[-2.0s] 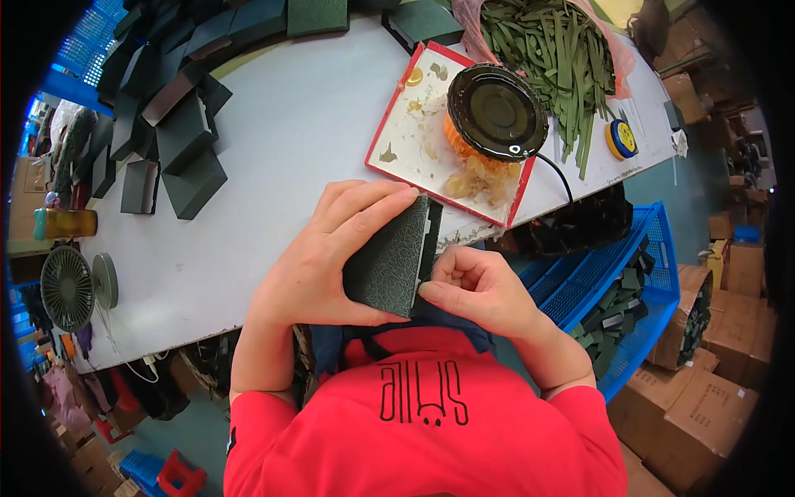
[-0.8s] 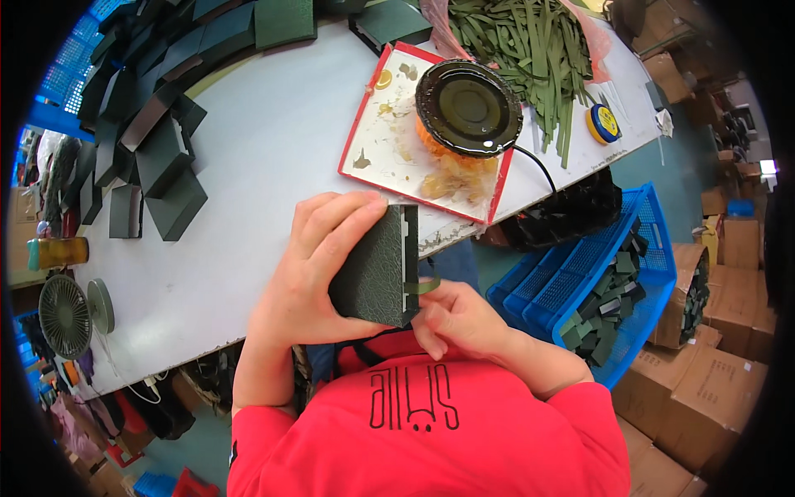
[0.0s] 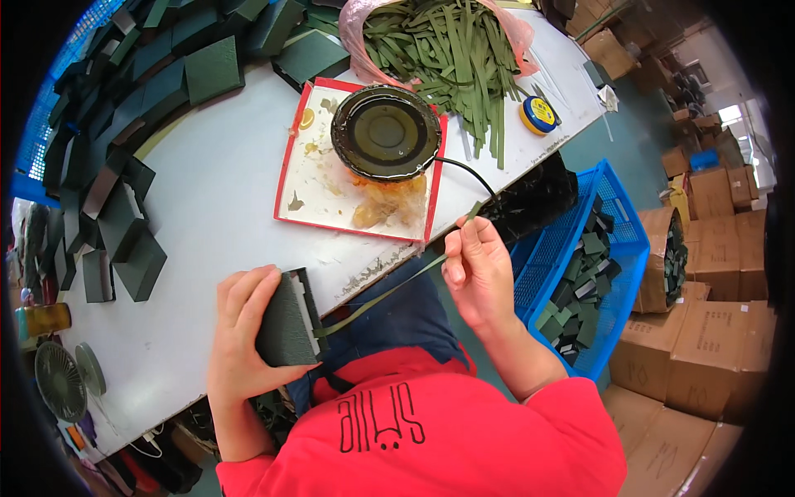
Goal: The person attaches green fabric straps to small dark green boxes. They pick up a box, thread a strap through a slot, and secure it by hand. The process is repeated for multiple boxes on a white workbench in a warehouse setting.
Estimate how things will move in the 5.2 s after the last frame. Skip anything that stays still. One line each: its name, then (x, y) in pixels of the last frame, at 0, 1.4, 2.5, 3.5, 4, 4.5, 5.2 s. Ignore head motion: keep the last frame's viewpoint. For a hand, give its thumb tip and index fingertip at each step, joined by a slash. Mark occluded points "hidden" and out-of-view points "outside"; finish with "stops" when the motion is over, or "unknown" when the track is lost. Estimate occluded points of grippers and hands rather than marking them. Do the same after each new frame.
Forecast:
small dark green box: (289, 321) (330, 321) (335, 328) (292, 317) (318, 340) (209, 290) (190, 281)
green fabric strap: (395, 287) (395, 332) (384, 334) (346, 305) (373, 306) (231, 208) hidden
left hand: (309, 355)/(279, 274) (344, 357)/(325, 263) (346, 359)/(340, 279) (321, 357)/(277, 265) (337, 379)/(312, 284) (232, 308)/(194, 258) (207, 307)/(191, 324)
right hand: (474, 223)/(456, 219) (420, 246)/(420, 252) (372, 289)/(369, 299) (549, 200)/(533, 202) (372, 364)/(360, 340) (504, 171)/(503, 168) (480, 126)/(475, 121)

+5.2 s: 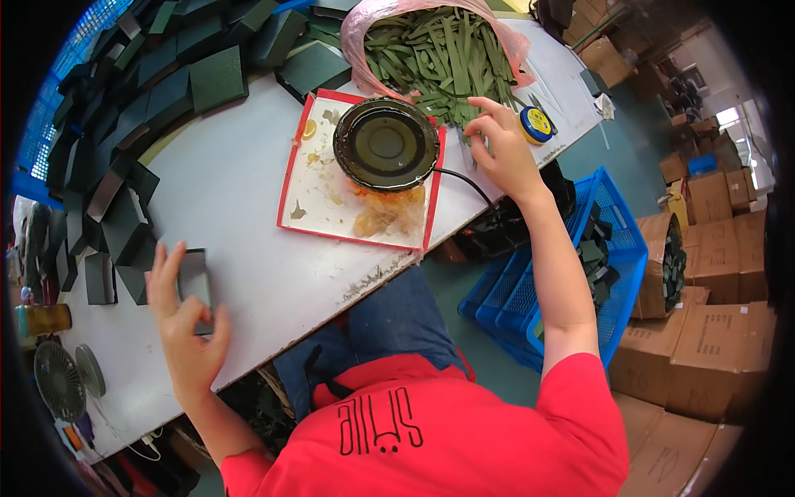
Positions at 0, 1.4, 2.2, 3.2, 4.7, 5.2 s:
small dark green box: (194, 286) (244, 289) (245, 290) (312, 312) (311, 312) (280, 316)
green fabric strap: hidden (249, 305) (249, 304) (298, 334) (302, 343) (271, 342)
green fabric strap: hidden (448, 200) (435, 203) hidden (378, 303) (377, 281)
left hand: (210, 312)/(194, 328) (272, 323)/(248, 260) (271, 323)/(240, 254) (338, 358)/(310, 258) (346, 351)/(300, 260) (320, 355)/(268, 271)
right hand: (478, 137)/(473, 132) (451, 187)/(443, 190) (433, 176)/(434, 188) (341, 337)/(352, 336) (407, 283)/(382, 265) (456, 232)/(442, 225)

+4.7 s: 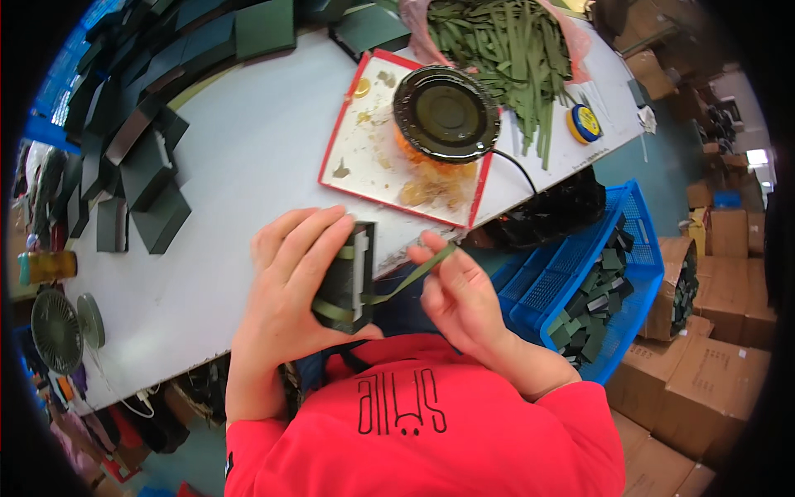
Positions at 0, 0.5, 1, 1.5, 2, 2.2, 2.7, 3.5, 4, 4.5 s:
small dark green box: (347, 278) (309, 279) (358, 277) (363, 276) (366, 285) (370, 288) (376, 296) (354, 265) (342, 263) (345, 272)
green fabric strap: (332, 311) (295, 307) (346, 306) (351, 305) (348, 316) (352, 318) (367, 326) (346, 293) (339, 289) (337, 301)
green fabric strap: (412, 277) (416, 254) (436, 236) (437, 241) (407, 313) (403, 317) (405, 312) (418, 259) (421, 255) (412, 262)
left hand: (376, 325)/(344, 220) (345, 325)/(303, 229) (379, 324)/(364, 225) (386, 324)/(371, 225) (390, 342)/(373, 219) (390, 345)/(375, 222) (392, 343)/(396, 244) (379, 313)/(361, 201) (368, 311)/(342, 199) (376, 318)/(339, 205)
right hand: (447, 260)/(421, 239) (503, 215)/(489, 207) (493, 163)/(483, 171) (492, 157)/(491, 171) (435, 251)/(436, 255) (409, 262)/(416, 268) (398, 265)/(415, 277) (424, 225)/(417, 207) (500, 221)/(489, 229) (449, 266)/(440, 256)

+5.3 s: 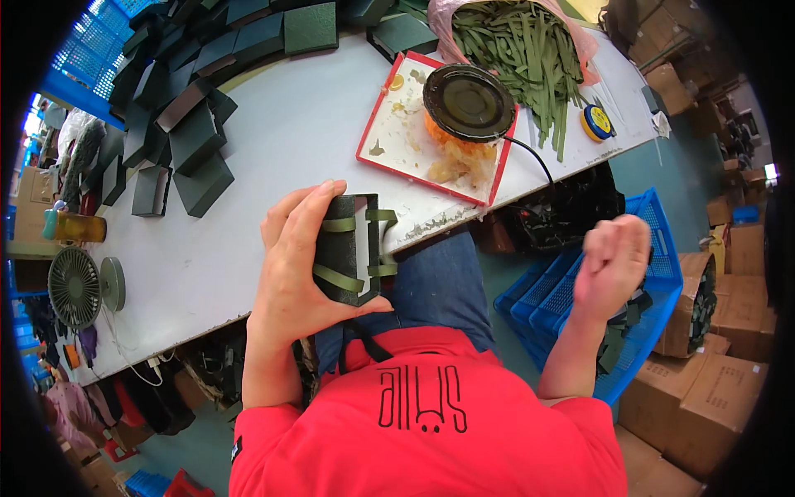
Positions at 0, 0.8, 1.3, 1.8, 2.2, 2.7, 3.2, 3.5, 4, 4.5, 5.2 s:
small dark green box: (347, 250) (370, 240) (379, 239) (349, 222) (372, 233) (348, 226) (240, 266) (215, 285) (161, 287) (172, 299) (172, 299)
green fabric strap: (337, 278) (365, 262) (378, 260) (341, 247) (367, 261) (341, 252) (235, 267) (175, 283) (162, 227) (185, 215) (185, 215)
green fabric strap: (389, 240) (401, 231) (410, 232) (392, 212) (442, 220) (377, 214) (212, 257) (217, 228) (185, 237) (186, 233) (189, 226)
small dark green box: (204, 185) (204, 185) (204, 185) (204, 185) (204, 185) (204, 185) (204, 185) (204, 185) (204, 185) (216, 175) (241, 197)
left hand: (388, 299)/(338, 185) (394, 288)/(366, 180) (398, 282)/(378, 183) (394, 274)/(327, 162) (409, 284)/(362, 178) (388, 276)/(332, 170) (193, 294)/(235, 200) (153, 287)/(228, 212) (190, 288)/(139, 272) (219, 186)/(182, 155) (255, 223)/(258, 185)
right hand: (618, 225)/(603, 231) (507, 212)/(500, 209) (442, 216)/(436, 227) (432, 256)/(423, 254) (404, 258)/(403, 254) (501, 222)/(495, 235) (541, 194)/(534, 192) (527, 191)/(521, 212) (486, 213)/(486, 211) (561, 179)/(553, 170) (635, 198)/(566, 143)

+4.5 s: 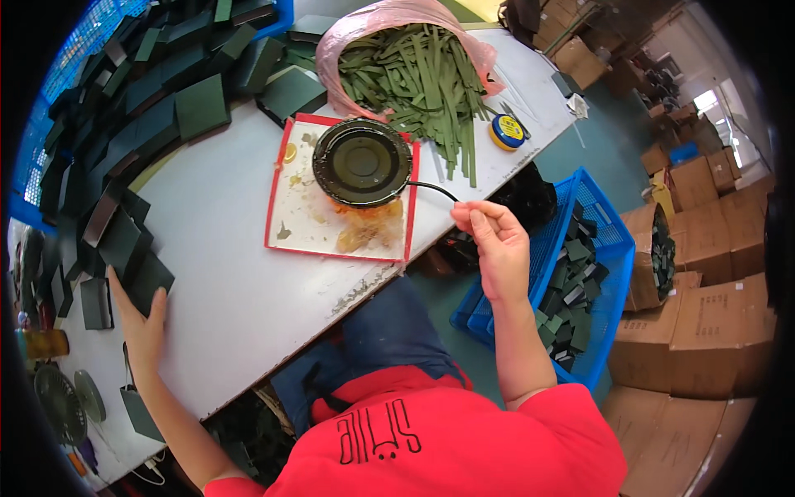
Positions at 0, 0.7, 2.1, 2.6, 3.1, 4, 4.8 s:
small dark green box: (148, 283) (172, 313) (221, 301) (239, 332) (238, 320) (246, 315) (247, 315)
green fabric strap: hidden hidden hidden hidden (514, 224) (416, 201) (417, 201)
left hand: (154, 291)/(113, 265) (193, 330)/(184, 296) (268, 310)/(244, 269) (265, 362)/(222, 293) (268, 354)/(227, 282) (270, 348)/(231, 278) (272, 346)/(232, 279)
right hand: (475, 213)/(465, 204) (557, 215)/(473, 174) (471, 131)/(475, 123) (473, 130)/(472, 116) (551, 214)/(545, 208) (419, 190)/(413, 198) (424, 189)/(422, 199)

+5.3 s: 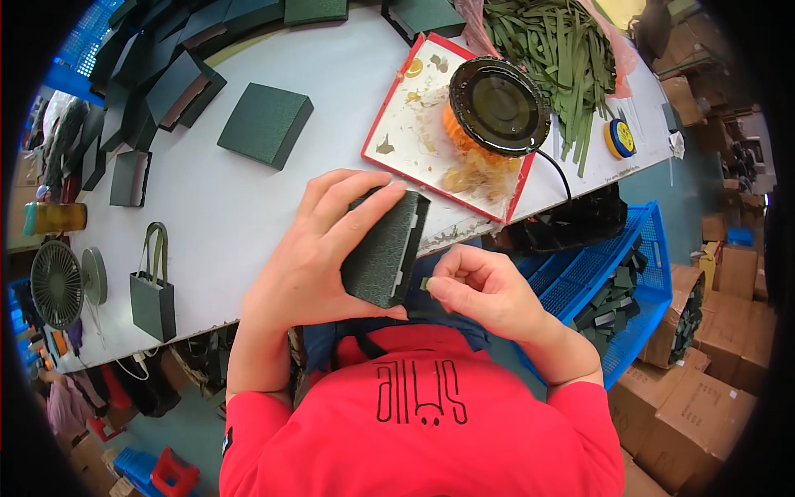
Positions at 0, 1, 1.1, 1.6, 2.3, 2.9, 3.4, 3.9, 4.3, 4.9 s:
small dark green box: (385, 248) (393, 248) (381, 237) (392, 249) (359, 251) (409, 258) (401, 255) (412, 276) (413, 279) (402, 267)
green fabric strap: (427, 285) (428, 266) (429, 263) (458, 269) (467, 244) (480, 236) (467, 252) (449, 323) (444, 320) (458, 273)
left hand: (400, 304)/(401, 190) (407, 292)/(414, 197) (401, 287)/(392, 183) (409, 305)/(401, 191) (379, 303)/(366, 201) (419, 311)/(427, 207) (415, 311)/(416, 200) (423, 337)/(432, 201) (424, 336)/(437, 212) (414, 324)/(419, 202)
right hand: (433, 289)/(434, 291) (424, 270)/(422, 263) (461, 273)/(457, 267) (489, 258)/(464, 236) (548, 190)/(528, 192) (536, 151)/(524, 162) (552, 175)/(539, 186) (456, 251)/(457, 265) (446, 255)/(457, 272) (465, 230)/(439, 235)

